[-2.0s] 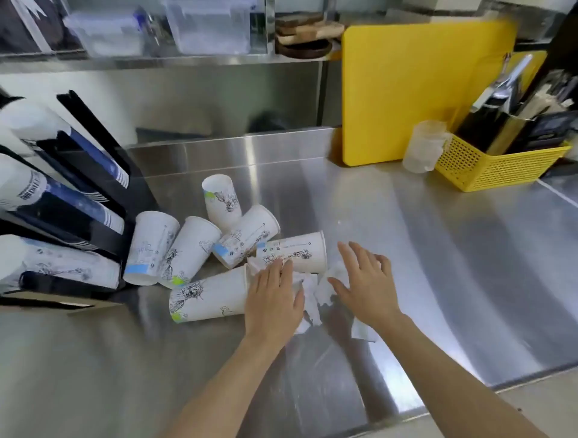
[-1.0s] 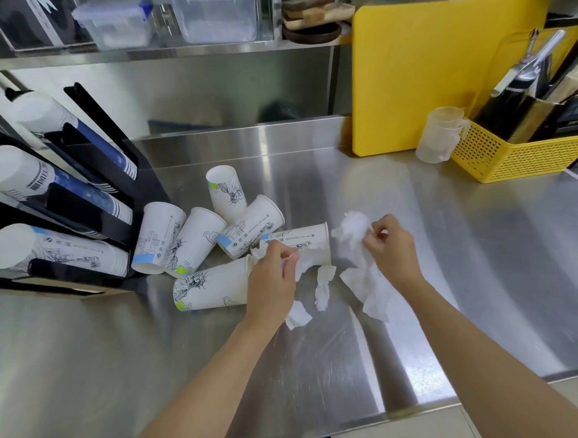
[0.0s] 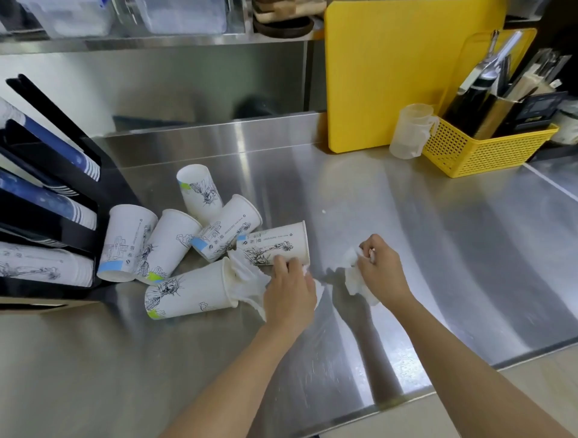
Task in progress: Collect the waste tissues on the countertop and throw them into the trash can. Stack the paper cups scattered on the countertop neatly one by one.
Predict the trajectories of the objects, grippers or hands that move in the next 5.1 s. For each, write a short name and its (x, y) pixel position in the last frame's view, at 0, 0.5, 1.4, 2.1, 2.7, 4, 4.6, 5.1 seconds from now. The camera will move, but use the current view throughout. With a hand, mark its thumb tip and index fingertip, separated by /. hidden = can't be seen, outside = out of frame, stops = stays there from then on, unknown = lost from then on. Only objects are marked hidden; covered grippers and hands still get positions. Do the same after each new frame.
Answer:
crumpled white tissue: (356, 276) (275, 316) (178, 326) outside outside hidden hidden hidden
torn white tissue scraps: (315, 289) (194, 229) (90, 318) outside hidden hidden hidden hidden
wrinkled white tissue piece: (248, 282) (242, 277) (118, 299) outside outside hidden hidden hidden
white paper cup with green patch: (190, 291) (190, 291) (190, 291) (190, 291) (190, 291) (190, 291) (203, 289) (195, 296)
left hand: (305, 268)/(297, 267) (196, 231)/(194, 224) (98, 308)/(99, 310) outside outside outside (212, 301)/(187, 267) (212, 340)/(189, 282)
right hand: (365, 257)/(364, 258) (241, 306)/(257, 266) (148, 280)/(173, 287) outside outside outside (216, 298)/(216, 249) (223, 310)/(204, 261)

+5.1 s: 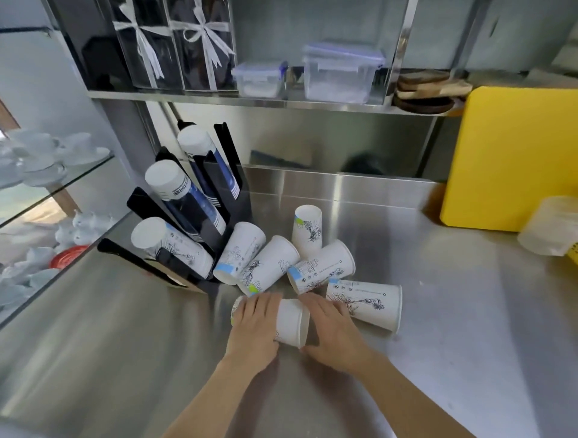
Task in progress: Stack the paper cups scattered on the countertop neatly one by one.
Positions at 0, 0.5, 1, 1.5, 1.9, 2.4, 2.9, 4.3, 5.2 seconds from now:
white paper cup with green patch: (278, 320) (246, 305) (244, 316) stops
white paper cup with blue patch: (366, 303) (366, 303) (366, 303) (366, 303) (380, 303) (357, 219) (237, 261) (241, 302) (241, 302)
white paper cup with blue patch: (322, 266) (322, 266) (322, 266) (322, 266) (322, 266) (322, 266) (322, 266) (324, 264) (280, 195)
left hand: (281, 368)/(279, 305) (268, 332)/(242, 299) (240, 358)/(213, 281) (336, 289)/(334, 240) (367, 317)/(375, 275) (374, 242)/(336, 205) (258, 274)/(210, 221) (320, 279)/(304, 257) (293, 207)/(262, 149)
right hand: (300, 343)/(297, 291) (246, 330)/(254, 292) (248, 341)/(261, 287) (345, 281)/(360, 254) (382, 305)/(391, 288) (362, 241)/(385, 196) (245, 273)/(252, 220) (339, 270)/(342, 263) (289, 185)/(297, 167)

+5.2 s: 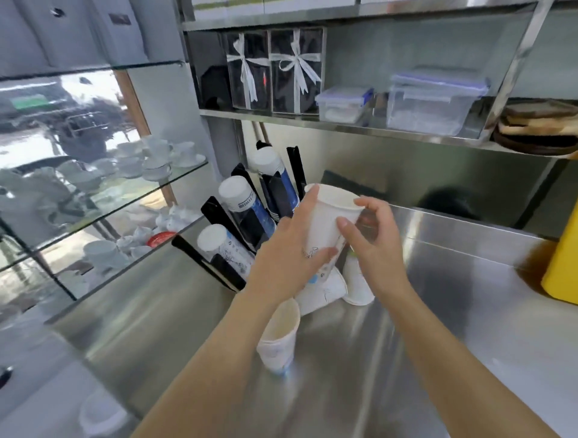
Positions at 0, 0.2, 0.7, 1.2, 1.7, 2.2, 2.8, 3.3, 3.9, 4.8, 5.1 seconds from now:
white paper cup with blue patch: (327, 228) (282, 244) (261, 304) (281, 315) (279, 314) (279, 314) (279, 314) hidden hidden hidden hidden
white paper cup with green patch: (323, 291) (323, 291) (323, 291) (323, 291) (323, 291) (314, 283) (304, 211) (277, 289) (279, 314) stops
white paper cup with blue patch: (289, 264) (289, 264) (289, 264) (289, 264) (289, 264) (289, 264) (289, 264) (289, 264) (289, 264) (305, 268) (299, 218)
left hand: (338, 242)/(315, 181) (294, 265)/(263, 207) (257, 311)/(254, 294) (264, 300)/(263, 286) (306, 264)/(302, 261) (314, 279)/(309, 276) (303, 212)/(294, 157) (272, 299)/(258, 254) (249, 289)/(259, 281) (305, 273)/(296, 257) (300, 228)/(278, 172)
right hand: (338, 219)/(350, 201) (292, 242)/(305, 220) (270, 308)/(276, 286) (295, 302)/(296, 288) (325, 285)/(340, 275) (317, 281)/(333, 281) (308, 217)/(347, 186) (274, 303)/(305, 262) (305, 302)/(318, 284) (300, 266)/(323, 250) (299, 218)/(325, 190)

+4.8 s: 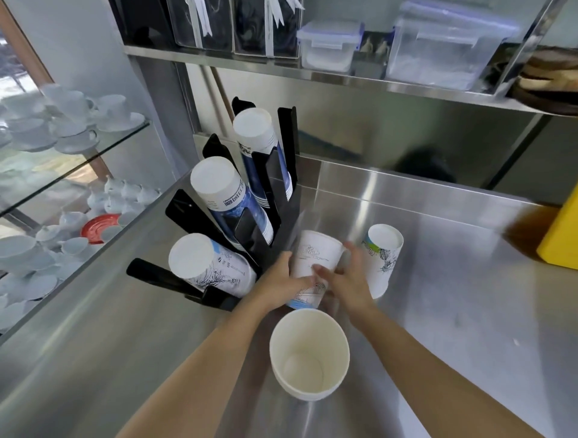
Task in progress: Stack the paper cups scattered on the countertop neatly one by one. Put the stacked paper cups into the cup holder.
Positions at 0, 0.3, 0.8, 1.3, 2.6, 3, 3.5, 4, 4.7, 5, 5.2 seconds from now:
white paper cup with green patch: (310, 375) (310, 375) (310, 375) (310, 375) (379, 233) (369, 273) (358, 300) (344, 233) (202, 247) hidden hidden
white paper cup with blue patch: (312, 266) (320, 215) (324, 290) (308, 342) (430, 239) (385, 243) (364, 272) (362, 192) (170, 186) (184, 231) (178, 248)
white paper cup with green patch: (379, 259) (379, 259) (379, 259) (379, 259) (379, 259) (379, 259) (385, 310) (373, 271) (178, 299) hidden hidden
left hand: (318, 277)/(299, 253) (326, 233)/(287, 151) (336, 318)/(291, 207) (301, 369)/(281, 312) (421, 276)/(402, 194) (395, 276)/(397, 248) (382, 316)/(380, 278) (391, 266)/(354, 199) (206, 256)/(146, 203) (218, 277)/(177, 213) (208, 268)/(157, 210)
right hand: (310, 268)/(334, 243) (322, 218)/(356, 175) (329, 296)/(379, 242) (335, 377)/(335, 319) (429, 224)/(428, 244) (406, 234)/(401, 267) (384, 267)/(369, 278) (380, 203)/(356, 208) (222, 217)/(217, 232) (207, 247)/(190, 181) (203, 259)/(173, 211)

